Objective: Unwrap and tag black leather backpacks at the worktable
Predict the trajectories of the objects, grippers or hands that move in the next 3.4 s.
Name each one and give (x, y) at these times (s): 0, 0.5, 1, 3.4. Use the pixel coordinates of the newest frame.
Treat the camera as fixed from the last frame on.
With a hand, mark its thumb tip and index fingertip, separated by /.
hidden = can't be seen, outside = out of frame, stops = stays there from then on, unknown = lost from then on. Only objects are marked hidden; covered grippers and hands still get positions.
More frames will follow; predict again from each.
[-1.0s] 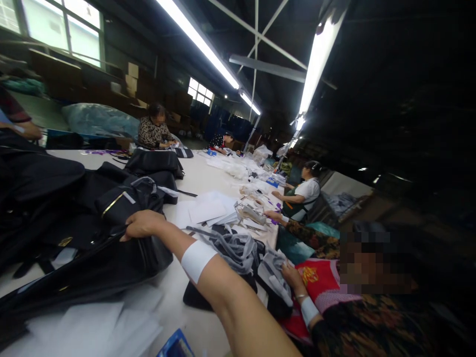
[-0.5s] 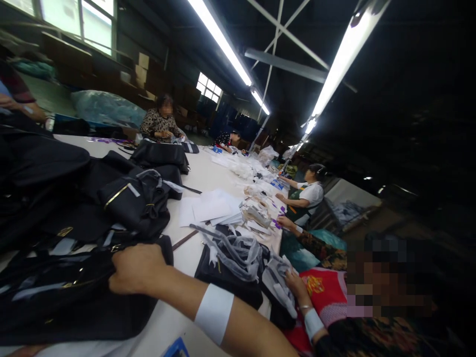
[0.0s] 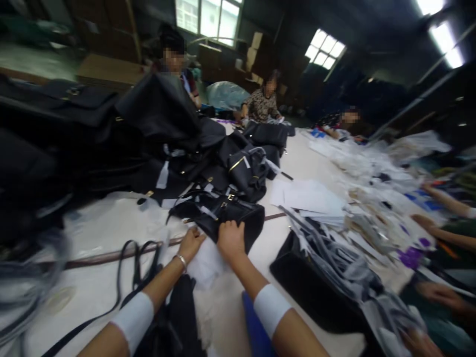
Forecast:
black leather bag with long gold zipper: (227, 215) (228, 228) (234, 234) (234, 234)
black leather backpack with thin straps: (170, 322) (170, 322) (170, 322) outside
left hand: (199, 236)/(195, 230) (163, 286)/(164, 276) (201, 277)/(199, 270) outside
right hand: (220, 233)/(219, 231) (215, 264)/(213, 249) (218, 280)/(210, 272) outside

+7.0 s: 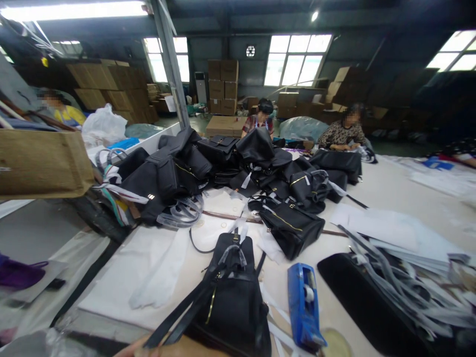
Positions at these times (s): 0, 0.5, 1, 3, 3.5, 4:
black leather backpack with thin straps: (222, 305) (221, 308) (230, 282) (216, 284) (229, 276) (229, 276)
clear plastic strap sleeve: hidden hidden hidden (140, 293) (149, 285) (159, 276)

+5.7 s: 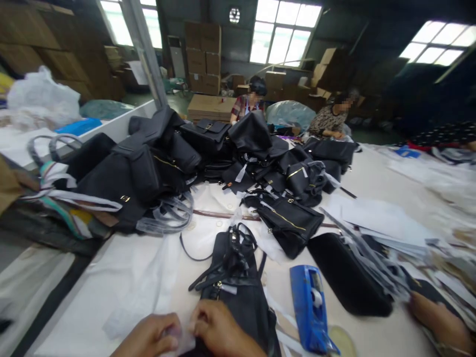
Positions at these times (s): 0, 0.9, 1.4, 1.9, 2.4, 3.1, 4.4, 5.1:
black leather backpack with thin straps: (238, 297) (226, 288) (228, 281) (228, 288) (229, 289) (229, 287) (234, 286) (234, 286)
clear plastic strap sleeve: (184, 335) (172, 296) (177, 299) (183, 300) (194, 296) (205, 280) (205, 245) (205, 245)
clear plastic strap sleeve: hidden hidden hidden hidden hidden hidden (117, 309) (184, 294)
left hand: (180, 339)/(175, 341) (180, 277)/(176, 290) (186, 281)/(182, 288) (188, 286)/(185, 294) (196, 285)/(194, 298) (205, 266)/(203, 280) (107, 307)/(108, 312) (183, 287)/(182, 295)
right hand: (197, 329)/(193, 332) (200, 264)/(203, 266) (215, 270)/(213, 276) (217, 273)/(214, 278) (209, 283)/(205, 275) (221, 266)/(225, 268) (206, 266)/(203, 267) (200, 289)/(192, 297)

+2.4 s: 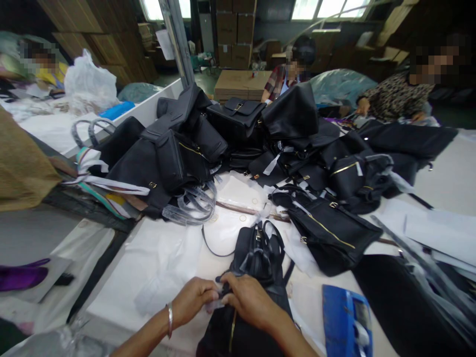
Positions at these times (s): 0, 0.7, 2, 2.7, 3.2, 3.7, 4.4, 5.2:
black leather backpack with thin straps: (251, 300) (251, 296) (256, 294) (256, 294) (256, 294) (256, 294) (252, 304) (260, 312)
clear plastic strap sleeve: (213, 297) (226, 283) (227, 243) stops
clear plastic strap sleeve: hidden hidden (145, 292) (204, 307) (212, 314) (220, 321) (228, 298) (234, 298)
left hand: (217, 293)/(214, 308) (227, 274)/(224, 287) (137, 289)/(138, 293) (204, 298)/(202, 303) (258, 269)/(256, 259) unknown
right hand: (231, 297)/(226, 285) (245, 277)/(249, 281) (228, 277)/(225, 275) (221, 310)/(212, 312) unknown

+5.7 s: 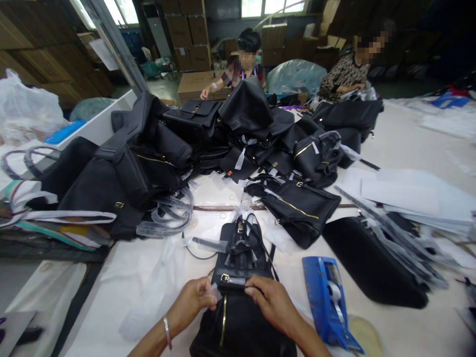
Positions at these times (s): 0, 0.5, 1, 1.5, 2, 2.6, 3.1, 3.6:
black leather backpack with thin straps: (242, 300) (241, 298) (243, 285) (242, 286) (242, 287) (243, 288) (243, 284) (242, 277)
clear plastic strap sleeve: (213, 294) (212, 294) (212, 293) (213, 292) (213, 294) (215, 301) (217, 299) (218, 258)
left hand: (218, 300)/(212, 300) (215, 301)/(210, 301) (215, 297)/(210, 299) (217, 295)/(211, 299) (214, 300)/(213, 301) (220, 297)/(220, 308) (224, 288)/(222, 303) (220, 254)/(220, 261)
right hand: (251, 290)/(248, 295) (250, 290)/(248, 296) (249, 292)/(247, 297) (250, 292)/(249, 297) (251, 293)/(250, 299) (249, 295)/(247, 299) (237, 291)/(230, 282) (226, 255)/(225, 243)

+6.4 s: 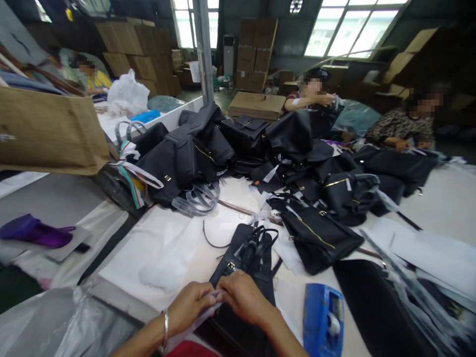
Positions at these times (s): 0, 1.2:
black leather backpack with thin straps: (242, 296) (244, 273)
clear plastic strap sleeve: (208, 305) (197, 276)
left hand: (221, 297)/(216, 306) (201, 268)/(190, 283)
right hand: (221, 298)/(222, 296) (232, 269)/(232, 270)

